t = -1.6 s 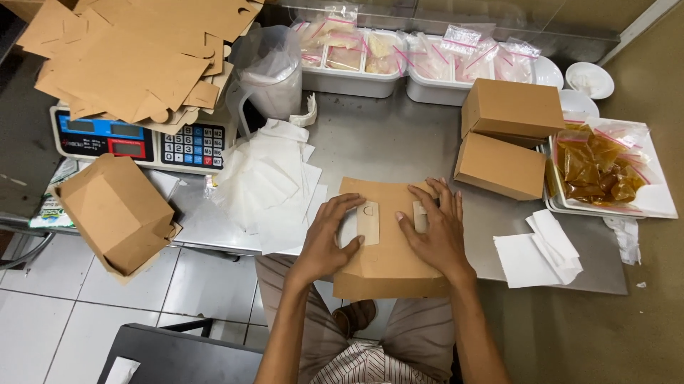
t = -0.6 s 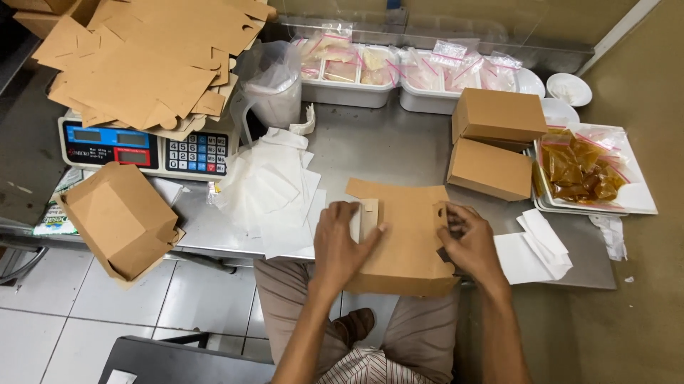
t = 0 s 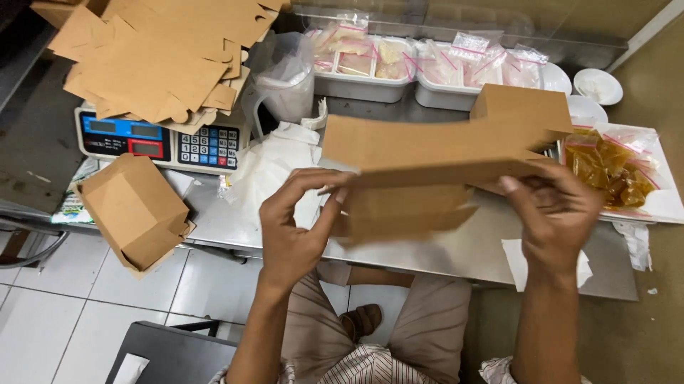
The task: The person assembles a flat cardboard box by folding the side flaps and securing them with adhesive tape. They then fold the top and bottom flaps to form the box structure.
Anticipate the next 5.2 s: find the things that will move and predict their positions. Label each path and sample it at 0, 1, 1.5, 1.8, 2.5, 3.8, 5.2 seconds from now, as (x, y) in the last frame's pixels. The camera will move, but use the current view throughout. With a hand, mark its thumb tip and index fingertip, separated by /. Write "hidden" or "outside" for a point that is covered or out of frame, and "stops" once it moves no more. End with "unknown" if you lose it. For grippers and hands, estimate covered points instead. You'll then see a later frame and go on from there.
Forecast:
flat brown cardboard box blank: (427, 176) (391, 222) (391, 217) (381, 207) (375, 178) (376, 176) (375, 184)
left hand: (341, 190)/(348, 179) (357, 248)/(383, 213) (376, 266)/(413, 231) (413, 243)/(397, 234) (412, 212)/(399, 192) (396, 195)/(400, 176) (399, 202)/(400, 183)
right hand: (504, 179)/(522, 160) (426, 245)/(418, 236) (433, 231)/(453, 201) (431, 219)/(436, 192) (410, 177)/(399, 159) stops

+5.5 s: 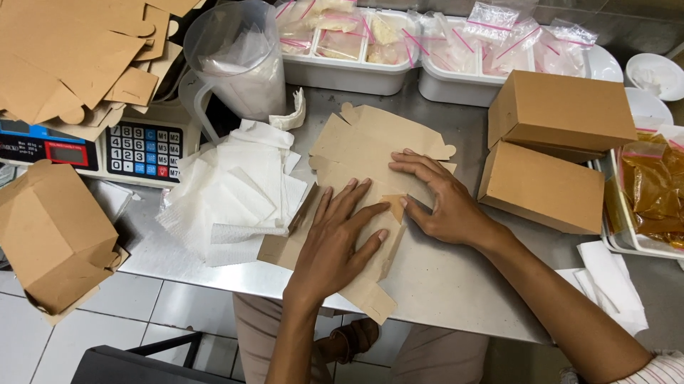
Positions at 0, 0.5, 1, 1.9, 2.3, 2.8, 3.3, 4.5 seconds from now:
flat brown cardboard box blank: (358, 205) (358, 204) (356, 205) (364, 207) (363, 204) (372, 208) (376, 209) (387, 202)
left hand: (387, 234)/(391, 206) (388, 233)/(390, 207) (386, 234)/(388, 207) (352, 185)/(337, 136) (341, 179)/(333, 151) (343, 182)/(355, 162) (352, 195)/(363, 174) (342, 181)/(351, 173)
right hand: (404, 201)/(388, 168) (400, 216)/(385, 169) (402, 201)/(387, 169) (406, 213)/(389, 180) (406, 209)/(390, 180) (422, 189)/(412, 205) (412, 196)/(400, 186) (371, 171)/(367, 153)

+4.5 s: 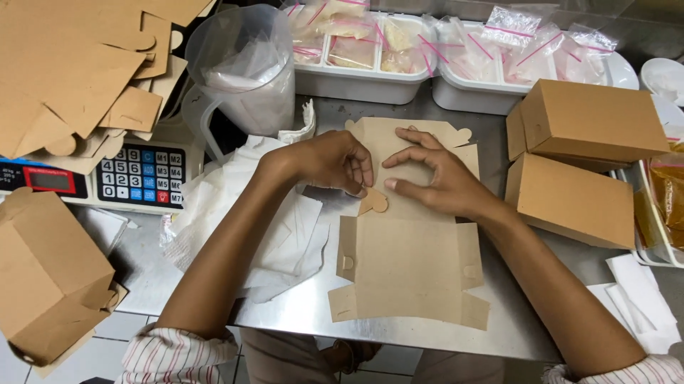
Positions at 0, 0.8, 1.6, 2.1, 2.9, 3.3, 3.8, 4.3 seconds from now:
left hand: (358, 197)/(367, 188) (361, 197)/(367, 177) (360, 204)/(365, 178) (361, 192)/(365, 176) (361, 204)/(365, 179) (362, 188)/(365, 175) (361, 200)/(367, 176) (359, 217)/(366, 183)
right hand: (391, 188)/(384, 167) (388, 202)/(385, 170) stops

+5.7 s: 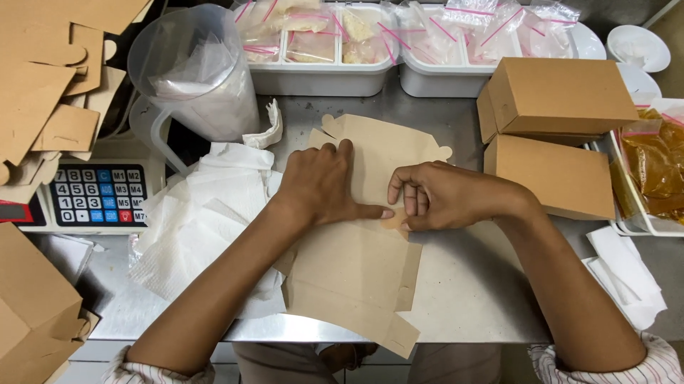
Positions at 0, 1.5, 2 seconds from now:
right hand: (404, 228)/(396, 209) (410, 226)/(394, 198) (415, 237)/(393, 196)

